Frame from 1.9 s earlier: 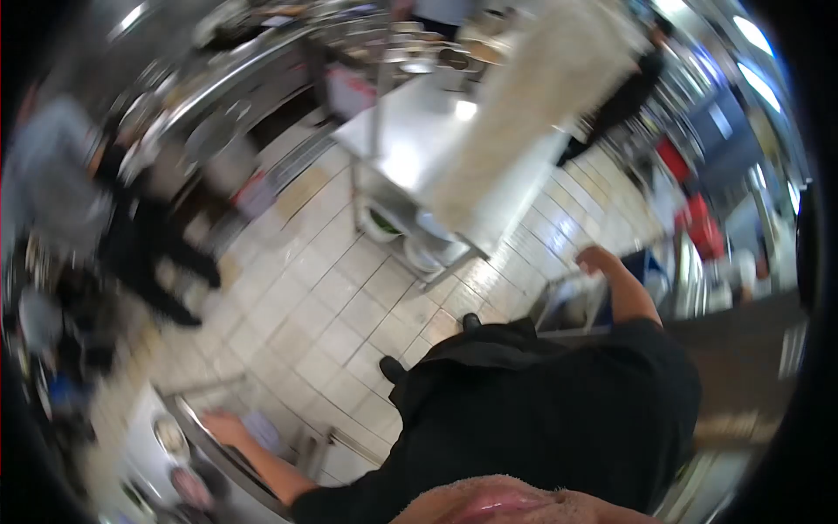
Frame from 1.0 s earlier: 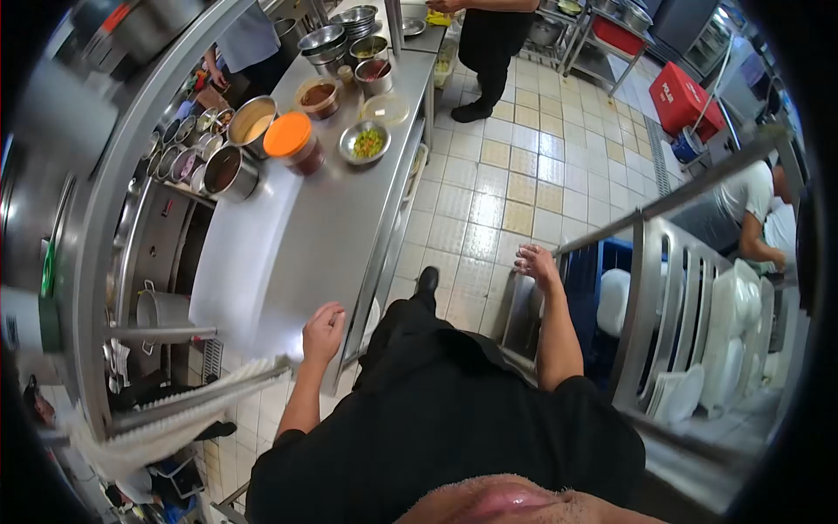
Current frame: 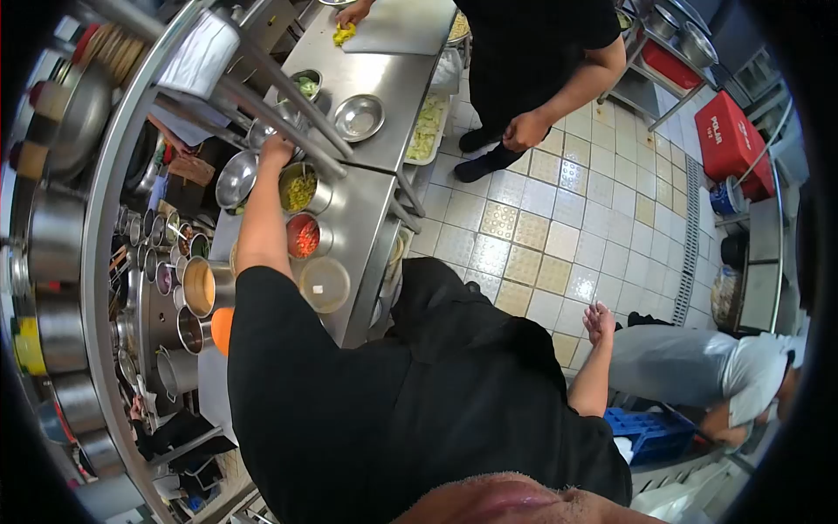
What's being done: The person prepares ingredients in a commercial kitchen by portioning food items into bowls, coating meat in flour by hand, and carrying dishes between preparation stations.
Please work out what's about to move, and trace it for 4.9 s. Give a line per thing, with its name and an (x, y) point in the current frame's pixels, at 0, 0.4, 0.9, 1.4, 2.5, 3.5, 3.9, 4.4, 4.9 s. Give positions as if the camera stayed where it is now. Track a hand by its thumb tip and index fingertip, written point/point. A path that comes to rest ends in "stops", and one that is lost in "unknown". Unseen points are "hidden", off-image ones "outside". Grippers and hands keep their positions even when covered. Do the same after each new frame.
steel mixing bowl: (270, 127) (284, 114) (274, 163) (516, 205) (664, 49) (694, 42) (679, 40) (694, 22) (695, 25)
portion of raw squid pieces: hidden hidden hidden hidden hidden (703, 40) (696, 36) (714, 21) (714, 7)
left hand: (294, 136)/(283, 131) (272, 123)/(267, 123) (293, 176)/(267, 202) (523, 217)/(506, 220) (666, 59)/(661, 59) (686, 38)/(687, 37) (677, 45)/(677, 43) (689, 22)/(681, 12) (686, 24)/(683, 22)
right hand: (599, 302)/(596, 302) (622, 284)/(616, 286) (659, 243)/(653, 246) (666, 179)/(663, 180) (707, 86)/(703, 87) (708, 44)/(708, 43) (694, 40)/(691, 36) (714, 21)/(712, 19) (713, 7)/(711, 6)

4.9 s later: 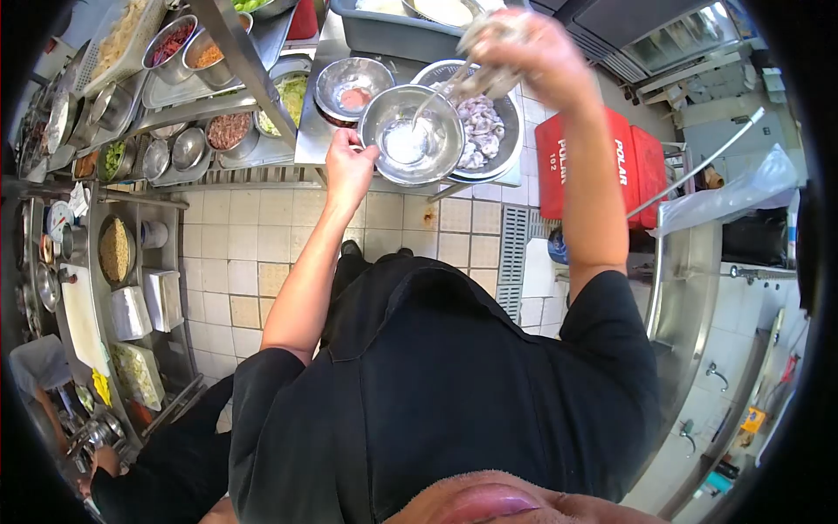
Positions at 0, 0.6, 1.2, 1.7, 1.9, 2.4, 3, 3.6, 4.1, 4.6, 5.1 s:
steel mixing bowl: (411, 134) (407, 137) (397, 164) (401, 158) (408, 151) (434, 133) (444, 130) (418, 137) (229, 214) (144, 272) (84, 254)
portion of raw squid pieces: (487, 55) (406, 141) (402, 168) (406, 161) (411, 155) (434, 141) (444, 138) (423, 144) (232, 218) (145, 274) (87, 254)
handful of raw squid tentacles: hidden hidden (431, 107) (488, 68) (520, 47) (572, 34) (464, 110) (425, 142) (233, 216) (146, 274) (86, 255)
left hand: (372, 148)/(362, 146) (373, 155)/(360, 156) (366, 191)/(358, 191) (372, 185)/(361, 186) (375, 174)/(363, 177) (402, 151)/(389, 156) (415, 145)/(402, 147) (387, 162)/(380, 161) (219, 248)/(213, 253) (146, 295)/(144, 301) (88, 278)/(86, 281)
right hand: (484, 55)/(481, 45) (422, 137)/(424, 117) (431, 117)/(429, 96) (493, 60)/(490, 50) (521, 35)/(526, 35) outside (480, 100)/(466, 90) (576, 17)/(572, 4) (464, 130)/(465, 110) (149, 214)/(160, 221) (59, 235)/(53, 232)

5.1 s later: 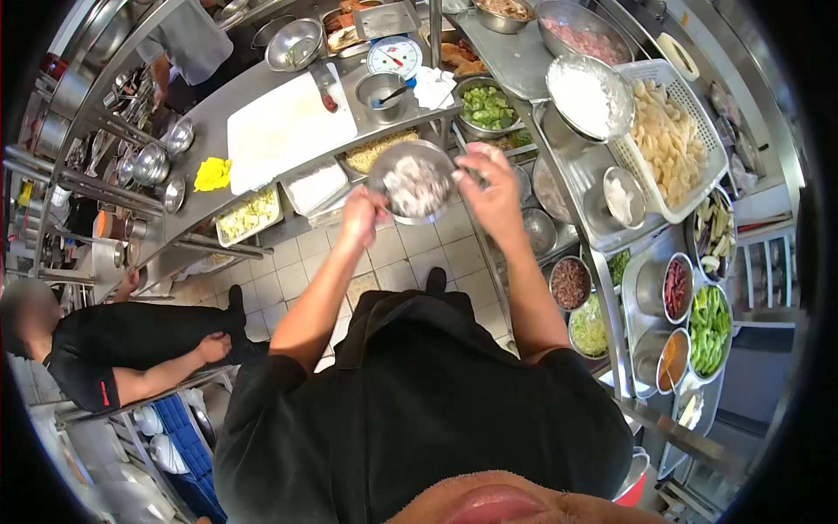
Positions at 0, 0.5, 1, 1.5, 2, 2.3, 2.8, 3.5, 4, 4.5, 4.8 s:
steel mixing bowl: (412, 181) (366, 18) (375, 17) (385, 23) (432, 107) (440, 115) (447, 123) (469, 156) (434, 145) (452, 138) (433, 139)
portion of raw squid pieces: (414, 186) (367, 22) (377, 20) (387, 28) (429, 110) (437, 117) (444, 127) (470, 160) (433, 151) (453, 145) (435, 145)
handful of raw squid tentacles: (414, 186) (367, 22) (377, 20) (387, 28) (429, 110) (437, 117) (444, 127) (470, 160) (433, 151) (453, 145) (435, 145)
small strip of raw squid: hidden hidden hidden hidden (448, 110) (454, 91) (457, 83) (609, 175) (657, 510) hidden hidden
left hand: (382, 198)/(377, 197) (345, 28)/(347, 30) (347, 21)/(350, 27) (358, 36)/(358, 36) (405, 113)/(400, 112) (412, 120)/(407, 120) (420, 128)/(412, 127) (435, 151)/(443, 146) (399, 142)/(407, 136) (419, 137)/(418, 132) (403, 142)/(400, 139)
right hand: (462, 177)/(463, 161) (505, 231)/(506, 227) (501, 262)/(502, 260) (464, 106)/(467, 103) (454, 117)/(457, 119) (466, 88)/(466, 81) (463, 86)/(465, 78) (621, 185)/(631, 180) (657, 509)/(658, 512) (629, 283)/(635, 280) (610, 120)/(617, 133)

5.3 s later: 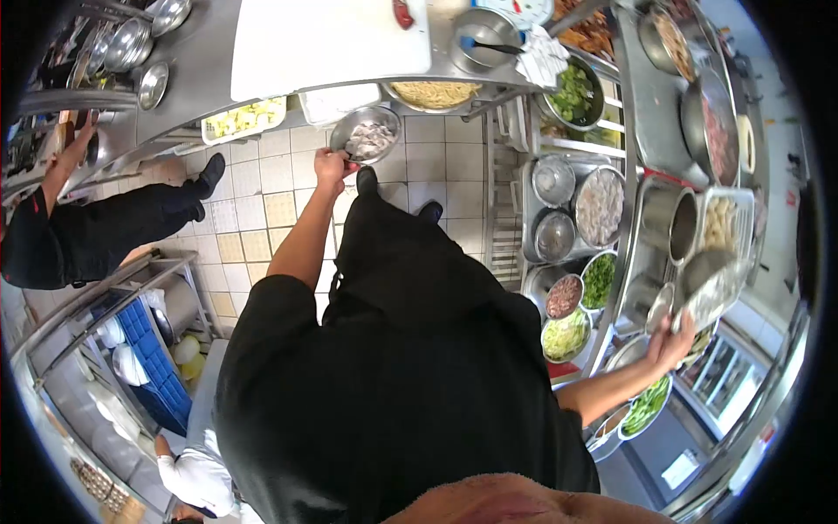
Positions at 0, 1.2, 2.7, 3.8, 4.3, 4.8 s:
steel mixing bowl: (365, 135) (171, 94) hidden hidden hidden hidden
portion of raw squid pieces: (371, 139) hidden (340, 88) (339, 91) (337, 89) (337, 85)
flour-covered round metal sieve: (714, 293) (427, 55) (322, 177) (325, 149) (330, 148) (332, 147)
left hand: (345, 154)/(340, 149) (155, 122)/(155, 113) (323, 198)/(322, 199) (326, 168)/(324, 175) (331, 165)/(329, 172) (332, 165)/(330, 172)
right hand: (676, 316)/(684, 310) (439, 77)/(442, 70) (335, 93)/(337, 76) (333, 96)/(335, 81) (331, 78)/(329, 65) (330, 75)/(328, 63)

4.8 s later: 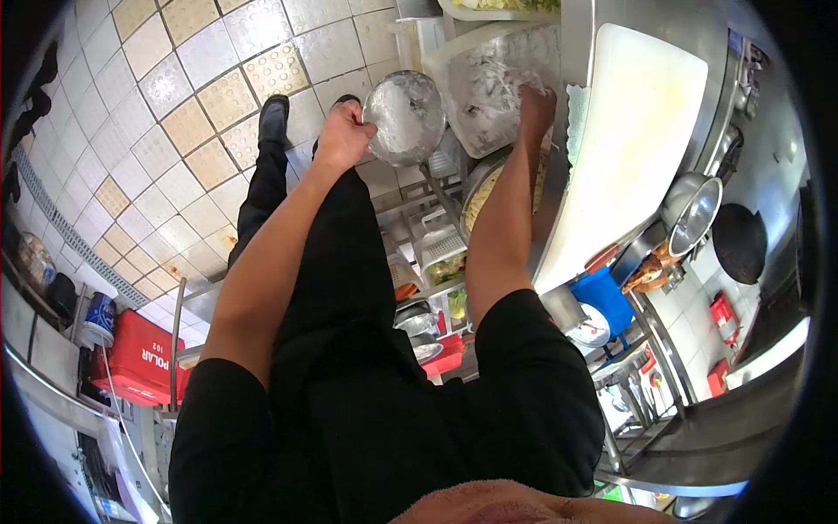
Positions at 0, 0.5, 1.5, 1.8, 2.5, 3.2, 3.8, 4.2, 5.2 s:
portion of raw squid pieces: (498, 89) (501, 87) (478, 82) (493, 89) (490, 89) (496, 90) (508, 104) (482, 95) (491, 80)
right hand: (519, 88)/(534, 80) (526, 91)/(536, 81) (478, 66)/(491, 54) (524, 86)/(538, 81) (509, 78)/(533, 68) (517, 76)/(532, 78) (536, 107)/(548, 105) (479, 102)/(507, 84) (487, 86)/(506, 75)

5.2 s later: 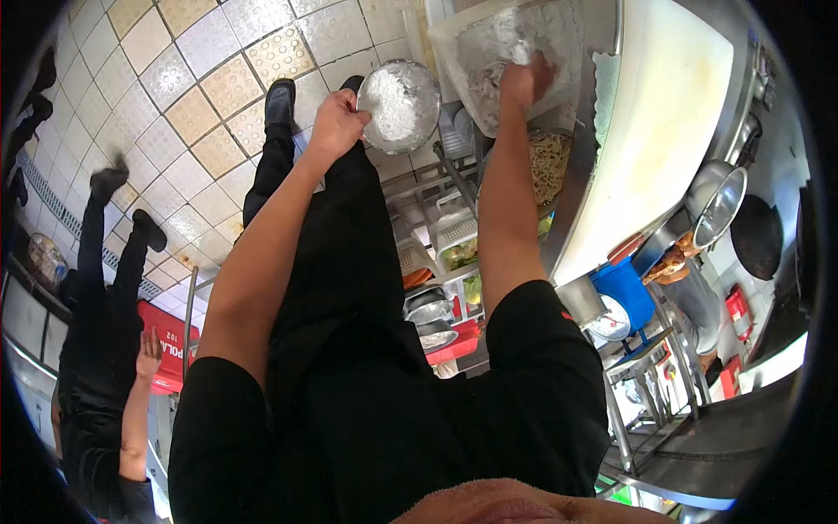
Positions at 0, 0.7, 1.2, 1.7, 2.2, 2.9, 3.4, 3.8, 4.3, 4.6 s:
portion of raw squid pieces: (505, 55) (498, 57) (512, 108) (413, 88) (410, 92) (392, 89) (394, 88) (400, 82) (402, 103) (394, 128)
flour-covered round metal sieve: (398, 106) (383, 97) (427, 94) (414, 86) (410, 90) (392, 91) (394, 91) (400, 83) (414, 109) (387, 139)
left hand: (366, 116)/(352, 118) (349, 115)/(334, 120) (384, 108)/(369, 106) (370, 102)/(356, 101) (370, 105)/(353, 105) (354, 107)/(335, 110) (354, 103)/(338, 110) (359, 97)/(339, 104) (346, 135)/(321, 147) (276, 151)/(243, 176)
right hand: (502, 61)/(522, 49) (496, 61)/(507, 47) (534, 113)/(529, 94) (483, 87)/(503, 70) (520, 69)/(533, 65) (480, 50)/(497, 36) (515, 63)/(530, 54) (509, 85)/(519, 77) (394, 140)/(416, 83) (511, 188)/(590, 72)

